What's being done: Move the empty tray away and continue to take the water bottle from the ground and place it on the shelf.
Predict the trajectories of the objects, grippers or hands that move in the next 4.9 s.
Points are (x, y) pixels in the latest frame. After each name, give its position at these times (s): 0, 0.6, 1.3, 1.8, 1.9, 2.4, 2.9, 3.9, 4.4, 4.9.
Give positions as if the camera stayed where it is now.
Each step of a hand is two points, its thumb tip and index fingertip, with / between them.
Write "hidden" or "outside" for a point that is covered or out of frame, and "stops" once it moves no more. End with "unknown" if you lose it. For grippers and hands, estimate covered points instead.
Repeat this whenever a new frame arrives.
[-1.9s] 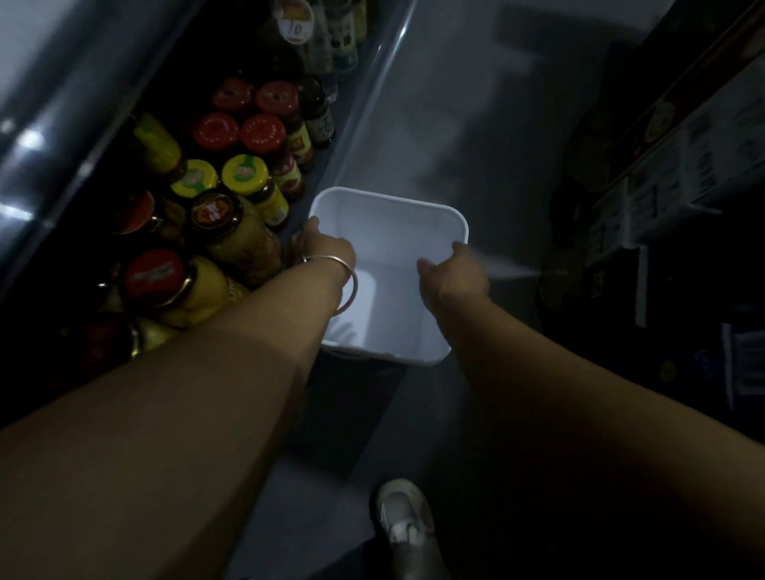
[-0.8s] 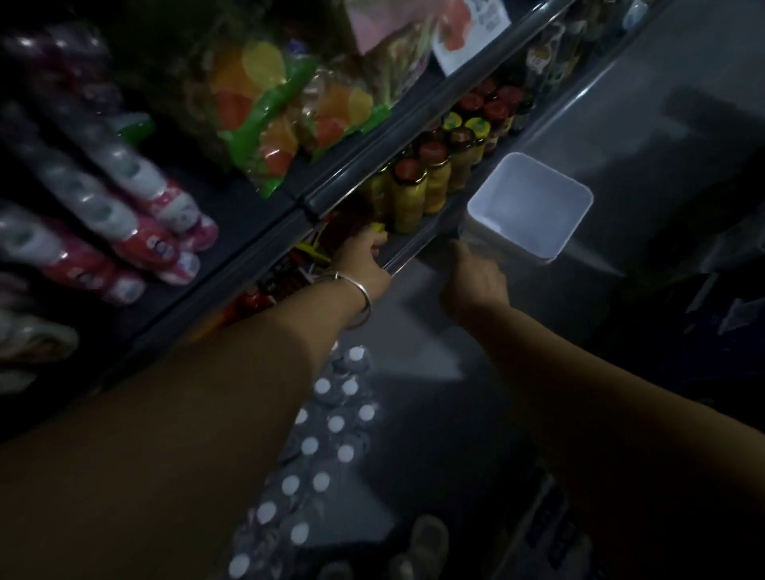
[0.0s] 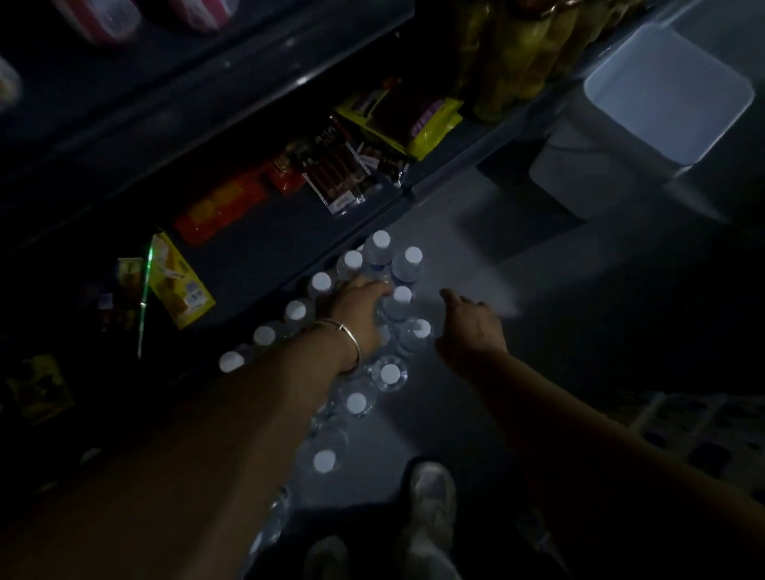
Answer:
blue-label water bottle: (414, 337) (413, 336) (470, 144) hidden hidden hidden hidden hidden hidden hidden
left hand: (376, 324)/(392, 285) (383, 329)/(396, 305) (392, 218)/(400, 164) unknown
right hand: (443, 335)/(442, 291) (402, 352)/(414, 322) (460, 177)/(467, 112) unknown

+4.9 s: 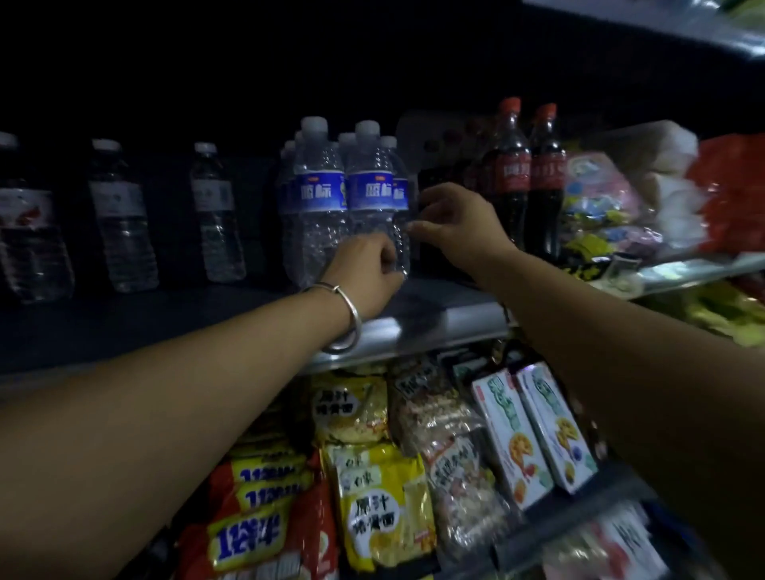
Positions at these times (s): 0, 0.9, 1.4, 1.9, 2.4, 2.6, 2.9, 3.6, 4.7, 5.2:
blue-label water bottle: hidden outside outside outside outside outside outside (476, 186) (420, 209) (414, 208)
left hand: (399, 273)/(393, 262) outside outside outside outside outside outside (464, 243)/(446, 218) (414, 269)/(414, 260) (412, 269)/(411, 260)
right hand: (404, 227)/(418, 204) outside outside outside outside outside outside (485, 137)/(480, 136) (412, 199)/(414, 191) (408, 200)/(411, 196)

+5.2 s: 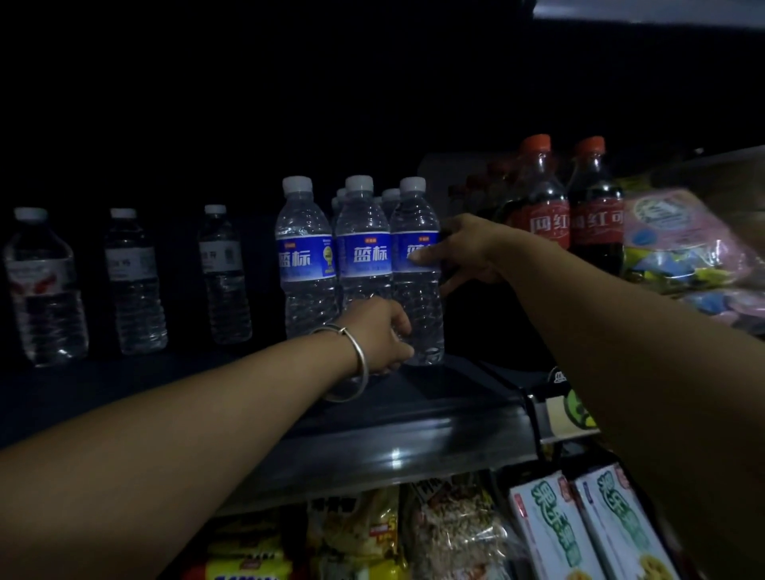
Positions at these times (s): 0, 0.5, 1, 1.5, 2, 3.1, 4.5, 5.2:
blue-label water bottle: outside outside outside outside outside outside (279, 286) (291, 284)
left hand: (411, 348)/(412, 336) (418, 349)/(414, 338) outside outside outside outside (307, 348)/(286, 324) (331, 336)/(294, 307)
right hand: (408, 263)/(417, 255) (430, 280)/(441, 248) outside outside outside outside (296, 230)/(301, 224) (300, 289)/(319, 277)

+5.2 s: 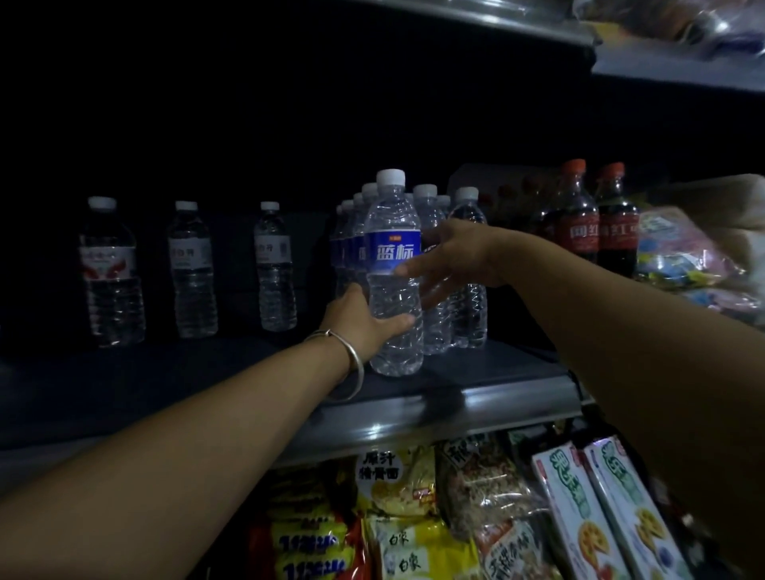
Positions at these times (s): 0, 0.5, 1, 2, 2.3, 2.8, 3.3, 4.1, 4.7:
blue-label water bottle: outside outside outside outside outside outside (682, 366) (463, 269) (451, 272)
left hand: (416, 317)/(372, 294) (422, 364)/(420, 323) outside outside outside outside (648, 435)/(606, 361) (456, 317)/(450, 303) (443, 327)/(442, 314)
right hand: (396, 278)/(398, 269) (461, 317)/(470, 302) outside outside outside outside (691, 328)/(682, 304) (437, 231)/(465, 230) (425, 230)/(453, 218)

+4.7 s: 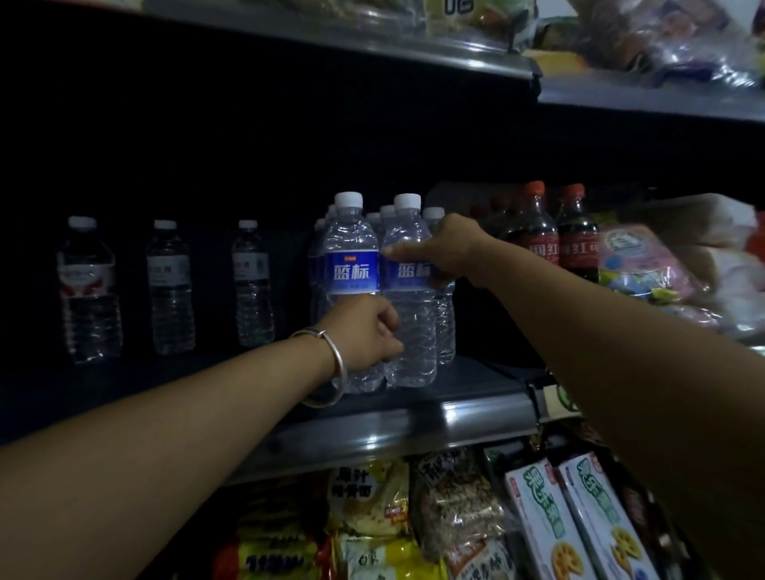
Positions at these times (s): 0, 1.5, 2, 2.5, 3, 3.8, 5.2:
blue-label water bottle: (409, 291) hidden hidden hidden hidden (250, 316) hidden
white-label water bottle: outside outside outside outside outside (179, 282) (176, 297)
left hand: (400, 344)/(399, 332) outside outside outside outside (138, 344)/(196, 287) (190, 338)/(186, 324)
right hand: (383, 250)/(416, 238) outside outside outside outside (187, 195)/(220, 213) (148, 275)/(164, 270)

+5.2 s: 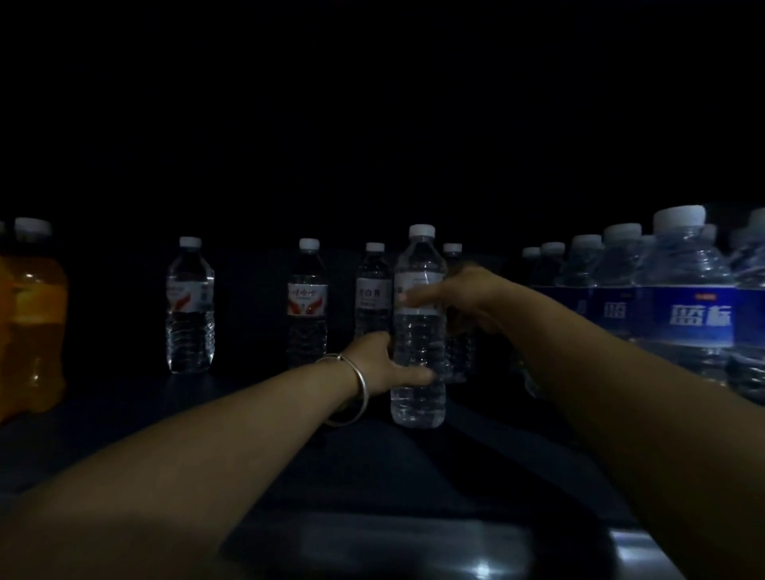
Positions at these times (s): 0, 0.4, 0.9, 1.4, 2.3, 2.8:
white-label water bottle: (420, 326) (403, 321) (404, 318) stops
left hand: (435, 375)/(416, 356) (403, 378)/(390, 364) (408, 374)/(396, 360) (395, 374)/(392, 366) (383, 371)/(383, 351) (383, 373)/(384, 355)
right hand: (399, 301)/(409, 296) (402, 301)/(404, 291) (397, 341)/(401, 328) (394, 344)/(404, 332) (407, 318)/(418, 317) (419, 318)/(425, 316)

